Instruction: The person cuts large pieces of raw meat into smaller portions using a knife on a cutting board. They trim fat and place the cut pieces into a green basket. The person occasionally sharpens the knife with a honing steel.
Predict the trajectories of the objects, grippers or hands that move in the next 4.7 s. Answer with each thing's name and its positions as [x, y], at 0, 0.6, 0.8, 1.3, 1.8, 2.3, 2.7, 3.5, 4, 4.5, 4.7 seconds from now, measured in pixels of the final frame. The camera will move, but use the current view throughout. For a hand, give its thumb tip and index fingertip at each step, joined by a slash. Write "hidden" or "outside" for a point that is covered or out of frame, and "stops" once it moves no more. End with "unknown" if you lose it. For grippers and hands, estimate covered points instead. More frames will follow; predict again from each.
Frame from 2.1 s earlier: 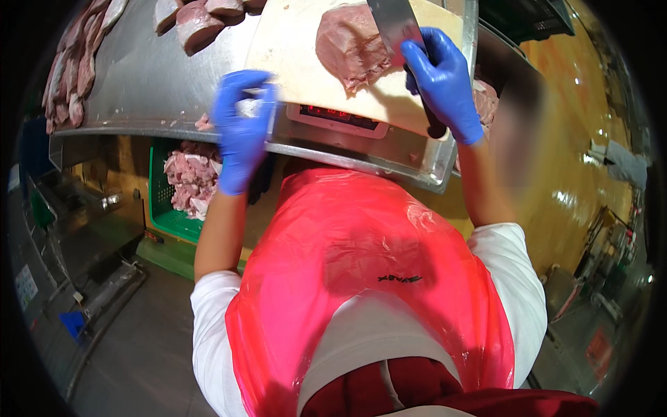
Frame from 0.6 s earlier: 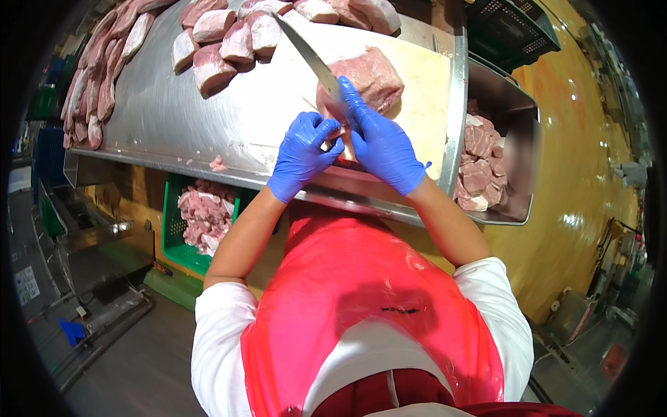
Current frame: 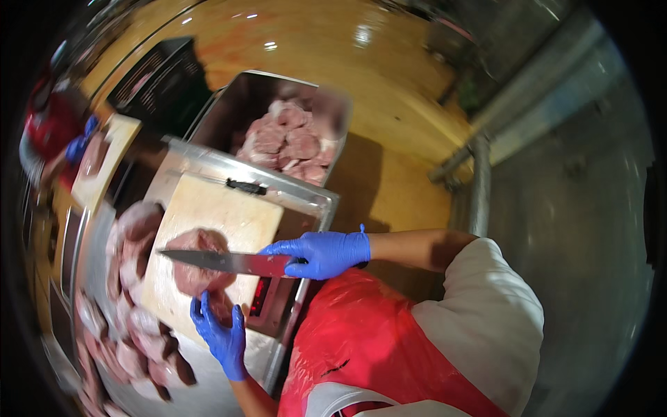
large black-handled knife: [250, 264] [452, 106] [335, 137] [204, 280] [270, 274] [234, 227] [212, 244] [226, 205] [264, 154] [201, 220] [170, 257]
rounded chunk of raw pork: [202, 263] [202, 263] [202, 263] [202, 263] [202, 263] [202, 263] [202, 263] [207, 277] hidden hidden hidden
pork loin chunk with fat streaks: [170, 370] [170, 370] [170, 370] [170, 370] [170, 370] [170, 370] [170, 370] [170, 370] [165, 375] [188, 381] [172, 344]
thin strip of meat trimming: hidden [212, 299] [215, 299] [221, 300] [189, 305] outside hidden hidden hidden hidden hidden
left hand: [227, 311]/[204, 299] [219, 300]/[210, 300] [218, 300]/[210, 299] [238, 312]/[227, 310] [180, 316]/[176, 317] outside [259, 374]/[255, 376] [190, 285]/[178, 289] [170, 343]/[158, 355] [177, 393]/[171, 380] [176, 363]/[165, 349]
right hand: [296, 269]/[266, 250] [438, 100]/[433, 103] [337, 142]/[337, 142] [246, 284]/[217, 269] [316, 263]/[271, 263] [254, 242]/[234, 217] [239, 254]/[218, 233] [237, 217]/[239, 218] [265, 162]/[266, 163] [212, 234]/[216, 236] [181, 262]/[178, 266]

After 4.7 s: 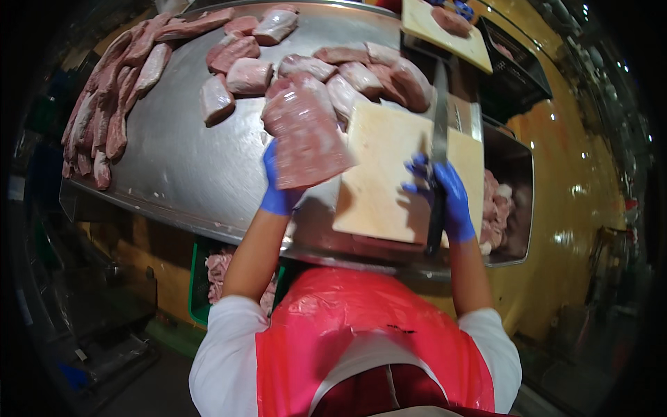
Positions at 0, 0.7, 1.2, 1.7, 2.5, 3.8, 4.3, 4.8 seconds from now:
large black-handled knife: [439, 151] [463, 218] [418, 200] [465, 234] [393, 182] [473, 223] [412, 203] [398, 163]
pork loin chunk with fat streaks: [307, 138] [428, 171] [428, 171] [428, 171] [428, 171] [424, 178] [424, 168] [424, 168]
small fatty meat trimming: hidden hidden hidden [398, 196] [379, 241] hidden hidden hidden
left hand: [284, 143]/[298, 129] [335, 199]/[335, 186] [337, 217]/[339, 211] [398, 203]/[393, 190] [350, 240]/[349, 236] [408, 210]/[406, 200] [373, 197]/[369, 196] [374, 203]/[379, 197]
right hand: [439, 166]/[426, 157] [454, 243]/[454, 237] [421, 216]/[426, 180] [479, 271]/[480, 243] [415, 212]/[406, 182] [472, 257]/[480, 228] [433, 235]/[425, 204] [406, 208]/[416, 170]

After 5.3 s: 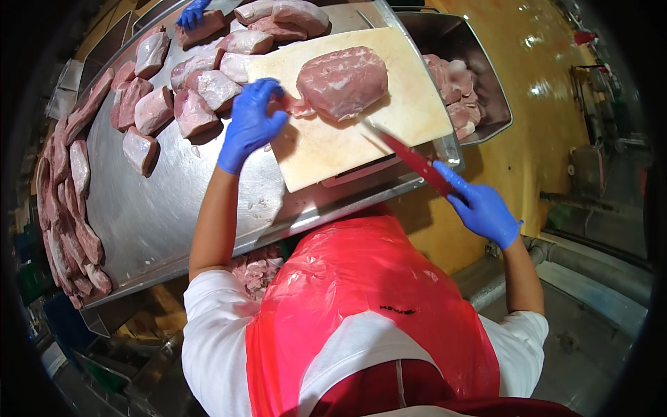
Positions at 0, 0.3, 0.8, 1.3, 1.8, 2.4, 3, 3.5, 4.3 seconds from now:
large black-handled knife: [415, 162] [388, 58] [365, 116] [340, 138] [405, 100] [496, 100] [330, 44] [338, 91] [375, 128]
pink pork loin chunk: [194, 113] [194, 113] [194, 113] [194, 113] [194, 113] [187, 105] [281, 80] [338, 85] [338, 85]
thin strip of meat trimming: [295, 105] [353, 125] [331, 132] [221, 245] hidden hidden hidden hidden hidden
left hand: [283, 107]/[282, 93] [343, 143]/[347, 130] [317, 149]/[312, 147] [221, 252]/[217, 252] [311, 91]/[299, 75] [220, 105]/[189, 98] [256, 105]/[256, 86] [298, 164]/[292, 152] [282, 154]/[276, 146]
right hand: [449, 193]/[436, 156] [384, 57]/[392, 42] [409, 130]/[405, 123] [396, 157]/[395, 146] [405, 103]/[398, 102] [497, 94]/[494, 93] [336, 57]/[324, 60] [360, 112]/[361, 107] [401, 147]/[381, 111]

